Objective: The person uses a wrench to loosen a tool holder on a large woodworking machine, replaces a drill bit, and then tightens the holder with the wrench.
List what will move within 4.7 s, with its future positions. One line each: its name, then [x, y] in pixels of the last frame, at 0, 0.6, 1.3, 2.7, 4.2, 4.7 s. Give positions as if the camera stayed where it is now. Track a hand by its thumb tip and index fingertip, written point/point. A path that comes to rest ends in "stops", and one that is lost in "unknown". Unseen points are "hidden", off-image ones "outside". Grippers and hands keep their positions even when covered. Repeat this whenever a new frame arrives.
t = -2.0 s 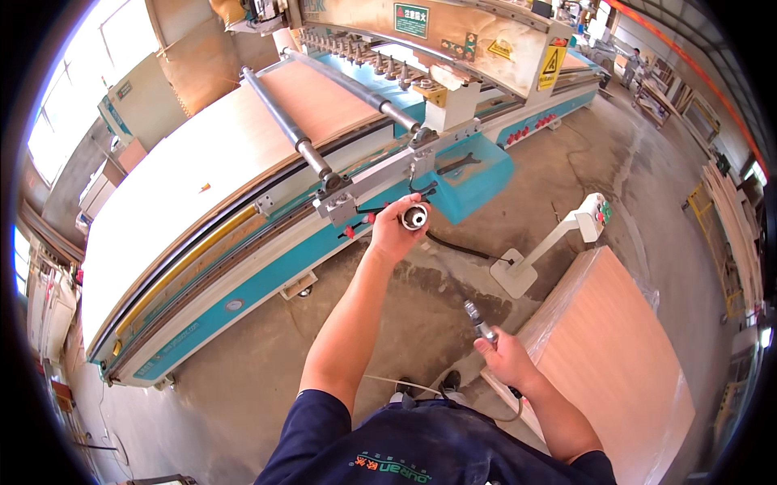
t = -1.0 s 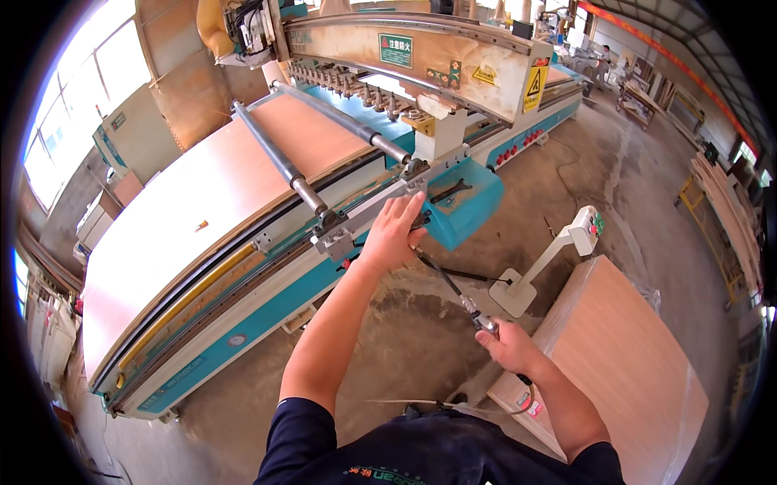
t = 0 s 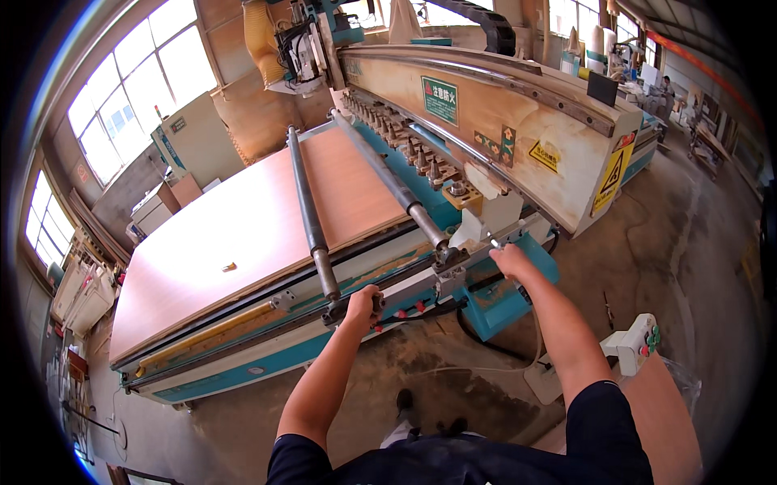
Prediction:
air blow gun: [497, 245] [507, 238] [515, 264] [490, 366] [407, 295] [417, 289]
round metal collet nut: [376, 302] [404, 290] [429, 307] [425, 241] [459, 194] [455, 197]
left hand: [376, 287]/[381, 296] [402, 276]/[406, 283] [430, 294]/[433, 301] [437, 240]/[431, 232] [454, 204]/[461, 192] [450, 204]/[463, 195]
right hand: [492, 246]/[500, 257] [495, 242]/[504, 258] [503, 279]/[504, 289] [489, 369]/[499, 368] [415, 298]/[418, 288] [439, 291]/[440, 285]

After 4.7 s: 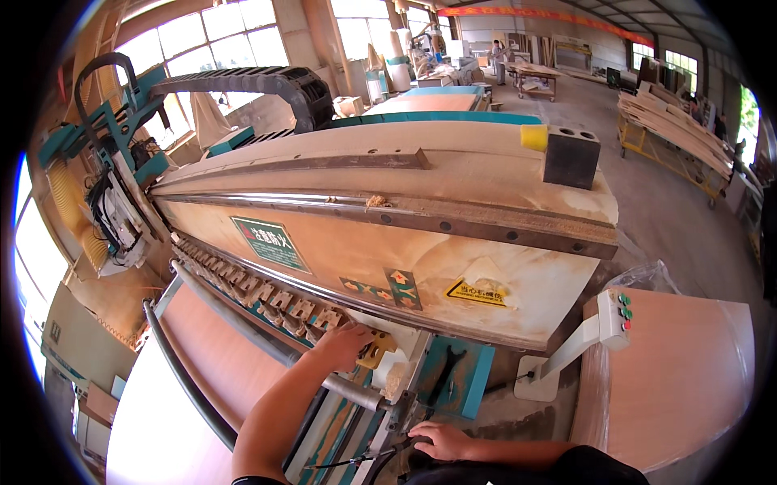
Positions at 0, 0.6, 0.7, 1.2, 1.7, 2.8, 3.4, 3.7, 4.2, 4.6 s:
air blow gun: [391, 449] [418, 434] [415, 434] [416, 434] [379, 451] stops
left hand: [363, 354]/[369, 332] [363, 340]/[348, 331] [356, 352]/[364, 333] [367, 350]/[366, 325] [330, 341]/[332, 317] outside outside outside outside outside
right hand: [418, 445]/[412, 435] [433, 440]/[429, 430] [432, 440]/[428, 430] [433, 440]/[430, 431] [415, 400]/[408, 388] [351, 339]/[361, 310] outside outside outside outside

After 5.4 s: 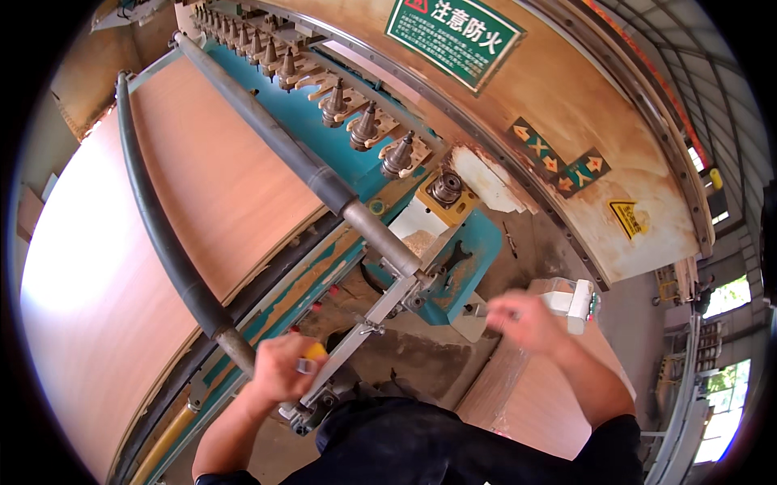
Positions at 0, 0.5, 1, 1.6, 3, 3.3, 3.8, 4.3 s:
yellow and clear plastic bit case: [311, 358] [240, 306] [242, 307] [244, 305] [250, 310] [253, 309] stops
steel drill bit: [495, 312] [463, 180] [467, 177] [471, 177] [466, 180] stops
left hand: [327, 363]/[320, 354] [282, 346]/[272, 338] stops
right hand: [489, 320]/[490, 315] [476, 183]/[472, 175] [475, 181]/[472, 172] [474, 183]/[474, 174] stops

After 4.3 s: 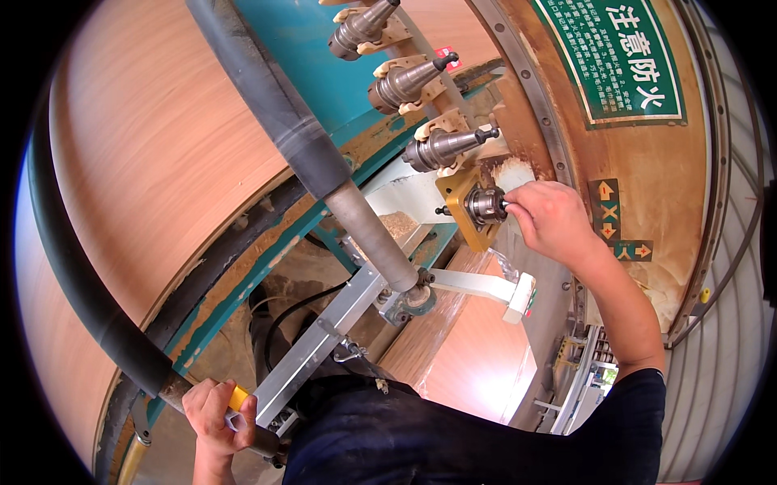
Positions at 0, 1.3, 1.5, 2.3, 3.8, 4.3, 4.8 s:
yellow and clear plastic bit case: [237, 406] [236, 406] [236, 405] [237, 405] [226, 389] stops
left hand: [249, 399]/[233, 389] [249, 398]/[233, 389] [251, 397]/[234, 388] [250, 396]/[235, 388] [243, 381]/[228, 378] stops
right hand: [514, 208]/[517, 203] [514, 206]/[520, 206] [513, 209]/[517, 205] [515, 214]/[513, 201] [471, 215]/[511, 183] [498, 205]/[500, 192] [512, 211]/[513, 202]

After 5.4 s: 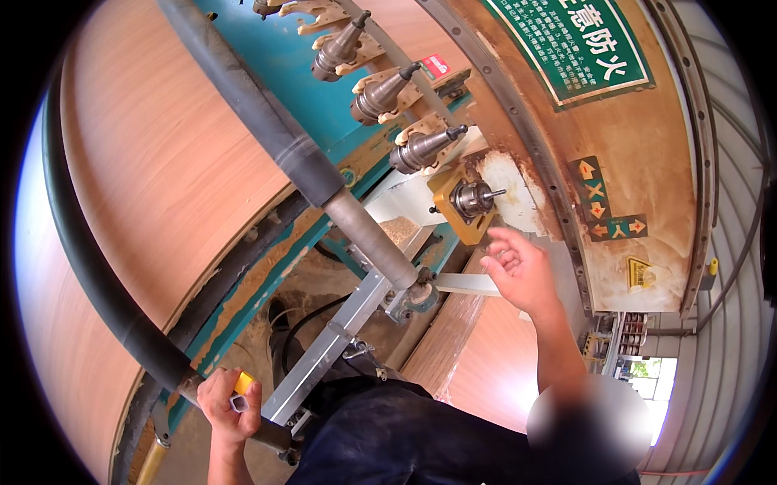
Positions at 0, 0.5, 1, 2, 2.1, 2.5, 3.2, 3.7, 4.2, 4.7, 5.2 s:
yellow and clear plastic bit case: [241, 390] [241, 393] [244, 392] [243, 391] [243, 391] [244, 391] [243, 387] [250, 355] [278, 344] hidden hidden
right hand: [490, 257]/[493, 241] [491, 198]/[490, 188] [493, 199]/[492, 193] [471, 214]/[504, 168] [471, 216]/[503, 172] [473, 216]/[510, 170] [470, 212]/[486, 170] [466, 205]/[475, 173] [462, 204]/[483, 175] [405, 262]/[411, 262] [409, 244]/[417, 249]

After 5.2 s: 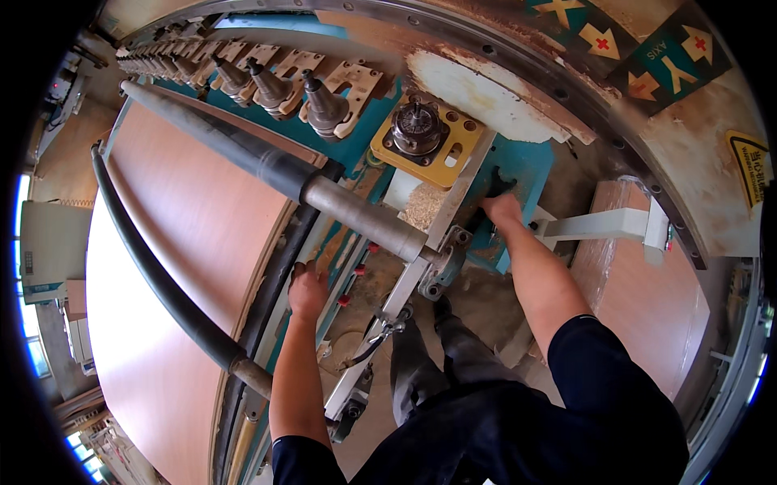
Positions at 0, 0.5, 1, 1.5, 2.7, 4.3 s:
round metal collet nut: [416, 124] [416, 124] [416, 124] [416, 124] [448, 110] [502, 84]
black wrench: [492, 198] [519, 235] [515, 220] [497, 155] [514, 122] [592, 127]
left hand: [325, 276]/[314, 269] [316, 283]/[306, 268] [480, 206]/[458, 230] [450, 138]/[469, 164] [270, 443]/[253, 439] [245, 444]/[248, 445]
right hand: [478, 200]/[494, 203] [517, 240]/[510, 238] [508, 206]/[504, 237] [522, 182]/[528, 162] [534, 137]/[550, 146] [609, 178]/[625, 163]

